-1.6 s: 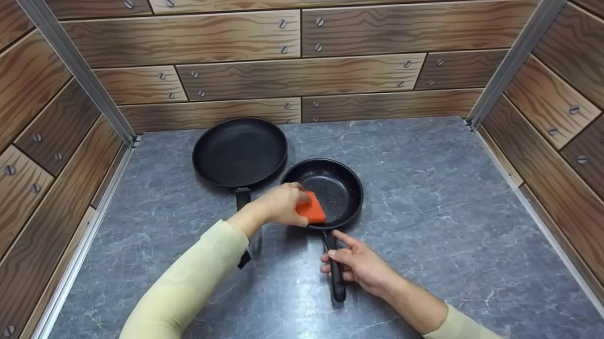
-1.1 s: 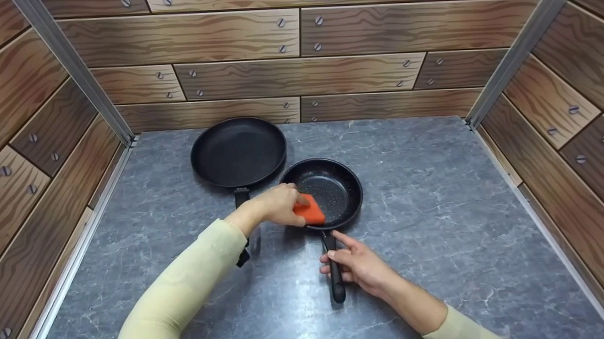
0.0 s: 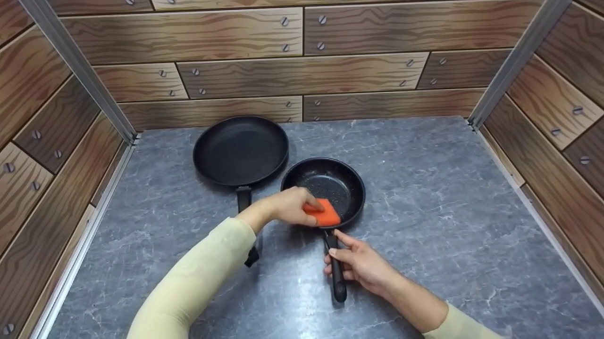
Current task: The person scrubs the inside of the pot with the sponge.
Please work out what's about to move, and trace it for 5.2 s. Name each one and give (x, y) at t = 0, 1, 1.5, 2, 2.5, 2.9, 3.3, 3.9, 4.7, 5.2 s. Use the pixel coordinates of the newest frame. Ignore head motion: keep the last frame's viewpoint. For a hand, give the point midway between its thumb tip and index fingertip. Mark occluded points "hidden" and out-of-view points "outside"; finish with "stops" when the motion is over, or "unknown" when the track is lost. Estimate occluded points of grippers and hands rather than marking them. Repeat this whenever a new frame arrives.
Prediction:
orange sponge: (324, 213) (333, 213) (342, 209) (345, 204) (351, 196) (353, 191) (351, 186) (348, 183) (345, 180) (343, 180)
left hand: (329, 220) (339, 218) (350, 214) (355, 209) (362, 200) (363, 193) (360, 193) (356, 198) (349, 192) (348, 191)

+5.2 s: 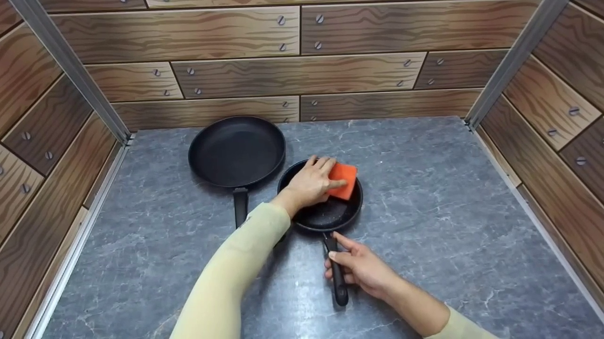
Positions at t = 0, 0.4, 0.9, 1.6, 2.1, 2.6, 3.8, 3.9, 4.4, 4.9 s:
orange sponge: (341, 181) (330, 174) (321, 170) (309, 171) (302, 172) (296, 175) (290, 181) (289, 182) (286, 191) (286, 199)
left hand: (346, 192) (335, 185) (327, 180) (315, 182) (307, 183) (300, 191) (291, 198) (290, 198) (288, 206) (290, 213)

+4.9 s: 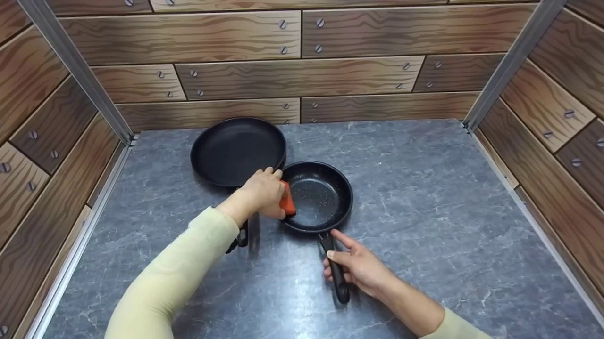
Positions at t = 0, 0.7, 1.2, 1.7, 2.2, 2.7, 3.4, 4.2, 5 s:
orange sponge: (286, 199) (289, 209) (294, 213) (299, 217) (302, 218) (310, 220) (324, 221) (332, 216) (341, 203)
left hand: (290, 212) (295, 219) (299, 220) (303, 223) (307, 224) (314, 225) (329, 227) (340, 219) (348, 211)

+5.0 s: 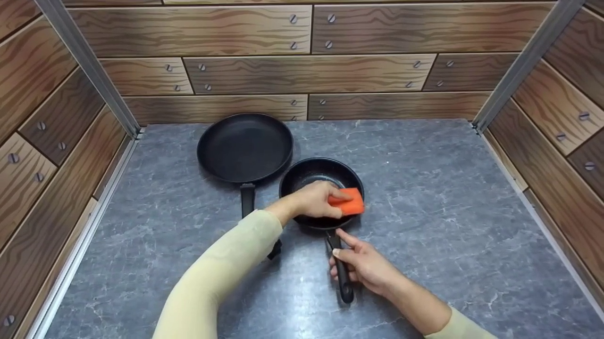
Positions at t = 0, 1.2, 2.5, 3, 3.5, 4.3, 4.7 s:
orange sponge: (347, 202) (342, 183) (320, 177) (316, 179) (308, 183) (307, 193) (307, 200)
left hand: (354, 209) (351, 197) (327, 192) (319, 194) (310, 195) (308, 203) (310, 211)

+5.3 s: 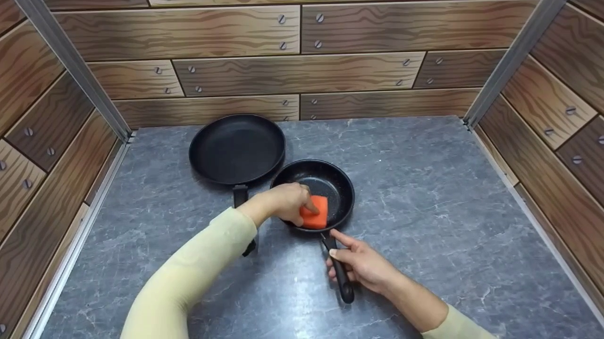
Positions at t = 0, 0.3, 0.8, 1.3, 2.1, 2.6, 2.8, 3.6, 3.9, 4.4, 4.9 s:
orange sponge: (314, 212) (319, 210) (328, 207) (330, 202) (321, 188) (314, 185) (312, 185) (309, 188) (308, 190) (304, 196) (303, 201)
left hand: (318, 221) (322, 220) (331, 217) (335, 212) (328, 200) (320, 199) (318, 198) (314, 200) (312, 202) (308, 207) (310, 212)

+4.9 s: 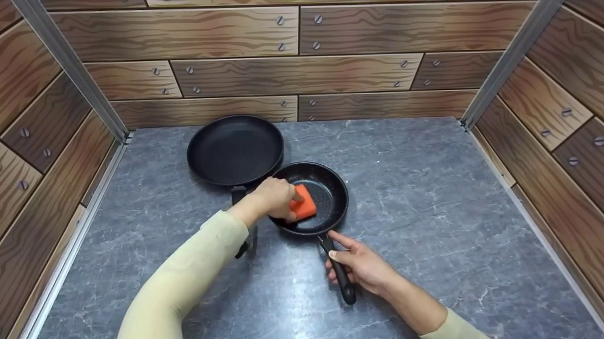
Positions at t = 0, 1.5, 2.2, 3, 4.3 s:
orange sponge: (301, 202) (316, 212) (324, 202) (312, 189) (285, 185)
left hand: (308, 213) (322, 223) (329, 213) (318, 202) (295, 197)

